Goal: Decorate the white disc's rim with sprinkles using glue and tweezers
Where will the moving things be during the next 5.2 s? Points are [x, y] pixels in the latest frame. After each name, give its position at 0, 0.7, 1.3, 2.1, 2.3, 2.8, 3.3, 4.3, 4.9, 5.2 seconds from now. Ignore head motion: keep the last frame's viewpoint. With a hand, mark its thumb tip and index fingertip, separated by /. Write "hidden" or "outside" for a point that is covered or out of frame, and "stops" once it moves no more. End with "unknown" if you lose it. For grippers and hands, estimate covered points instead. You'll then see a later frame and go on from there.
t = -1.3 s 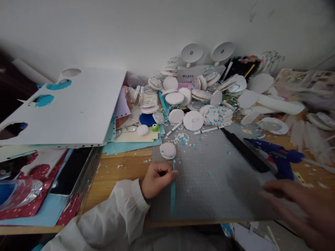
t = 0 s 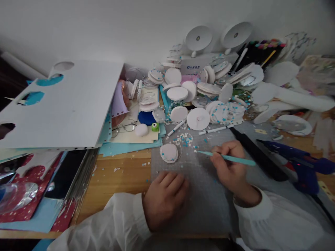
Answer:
teal tweezers: [227, 158] [218, 160] [206, 166] [206, 172] [206, 173] [208, 162] [207, 164] [206, 162] [208, 166] [207, 166]
white disc with wire rim: [169, 153] [177, 156] [176, 155] [176, 156] [176, 156] [176, 154] [176, 154] [176, 153] [173, 155] [169, 152]
left hand: [185, 194]/[189, 182] [174, 184]/[179, 163] [171, 179]/[177, 169] [173, 187]/[179, 172] [173, 187]/[180, 170] [171, 184]/[179, 167] [173, 184]/[179, 163] [169, 170]/[173, 160] [160, 171]/[169, 165] [160, 168]/[167, 163]
right hand: [214, 154]/[222, 158] [206, 157]/[215, 161] [195, 166]/[198, 166] [194, 171]/[197, 171] [194, 171]/[196, 172] [196, 162]/[198, 161] [197, 163]/[197, 162] [196, 163]/[197, 162] [199, 169]/[201, 167] [200, 169]/[201, 166]

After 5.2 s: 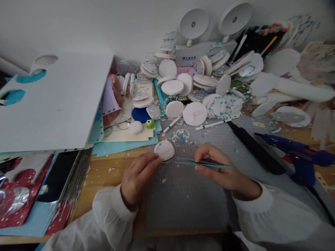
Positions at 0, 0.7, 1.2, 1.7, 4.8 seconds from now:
blue hot glue gun: [299, 151] [299, 151] [299, 151] [299, 151] [225, 149]
teal tweezers: [204, 164] [192, 173] [198, 165] [198, 173] [162, 199]
left hand: [155, 167]/[163, 161] [160, 169]/[166, 161] [152, 168]/[157, 169] [166, 178]/[167, 180] [171, 180]/[166, 194]
right hand: [197, 167]/[198, 164] [182, 176]/[185, 174] [190, 169]/[198, 168] [194, 176]/[202, 175] [210, 157]/[224, 169]

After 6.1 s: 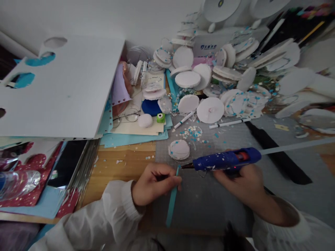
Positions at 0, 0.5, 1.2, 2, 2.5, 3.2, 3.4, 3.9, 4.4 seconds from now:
blue hot glue gun: [230, 160] [230, 159] [230, 159] [238, 154] [331, 162] [326, 159] stops
teal tweezers: [173, 195] [173, 194] [173, 194] [173, 197] [174, 198] [175, 200] [176, 201] [175, 193] [186, 182]
left hand: [184, 178]/[177, 193] [185, 178]/[178, 194] [185, 180]/[178, 195] [185, 180]/[178, 194] [184, 183]/[179, 193] [183, 182]/[181, 193] [183, 181]/[182, 192] [181, 173]/[174, 188] [182, 171]/[185, 185]
right hand: [216, 165]/[223, 173] [215, 166]/[222, 172] [217, 165]/[224, 174] [221, 159]/[231, 163] [311, 165]/[326, 167] [282, 204]/[291, 211] [209, 203]/[208, 211] [174, 199]/[170, 202] [194, 194]/[193, 205]

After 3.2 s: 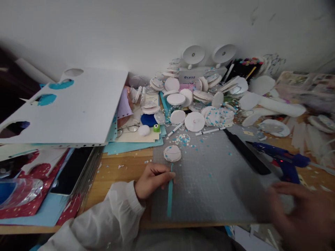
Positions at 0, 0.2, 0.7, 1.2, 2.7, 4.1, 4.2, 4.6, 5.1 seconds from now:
teal tweezers: [171, 190] [171, 191] [171, 184] [178, 175] [198, 164] [198, 162] [198, 165] stops
left hand: [176, 174]/[175, 186] [176, 173]/[176, 185] [175, 167]/[169, 181] [175, 165]/[178, 179] [169, 175]/[174, 161] [167, 174]/[172, 163] stops
right hand: [251, 188]/[256, 191] [198, 192]/[198, 198] [170, 189]/[167, 192] [185, 183]/[185, 192] [191, 163]/[200, 165] [192, 162]/[195, 163] [192, 164]/[195, 165] stops

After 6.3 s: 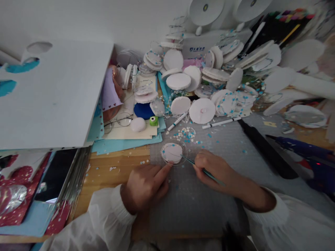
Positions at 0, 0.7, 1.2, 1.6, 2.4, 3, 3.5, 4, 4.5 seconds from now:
teal tweezers: [203, 171] [215, 174] [212, 181] [200, 182] [211, 183] [212, 182] [210, 189] [210, 189] [220, 172]
left hand: [166, 178]/[173, 164] [166, 178]/[173, 165] [168, 186]/[176, 177] [168, 185]/[176, 179] [179, 188]/[179, 180] [176, 182]/[178, 186] [175, 181]/[178, 183] [176, 181]/[178, 185] [175, 179]/[175, 186]
right hand: [197, 168]/[199, 175] [203, 172]/[214, 175] [202, 177]/[212, 182] [200, 180]/[201, 190] [206, 175]/[216, 178] [209, 179]/[217, 179] [205, 186]/[214, 188] [204, 185]/[214, 189] [215, 166]/[226, 170]

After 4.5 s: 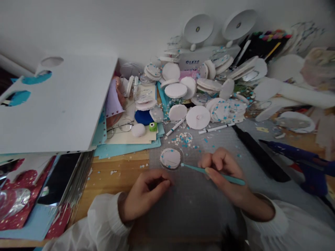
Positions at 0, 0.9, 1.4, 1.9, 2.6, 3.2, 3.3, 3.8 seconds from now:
blue hot glue gun: [304, 155] [304, 155] [313, 153] [325, 149] [217, 158] stops
teal tweezers: [214, 174] [183, 235] [167, 212] [165, 203] stops
left hand: [172, 181]/[173, 188] [182, 207]/[179, 223] [175, 191]/[168, 206] [175, 186]/[168, 199] [175, 186]/[158, 199] stops
right hand: [209, 168]/[220, 172] [234, 217]/[229, 222] unknown

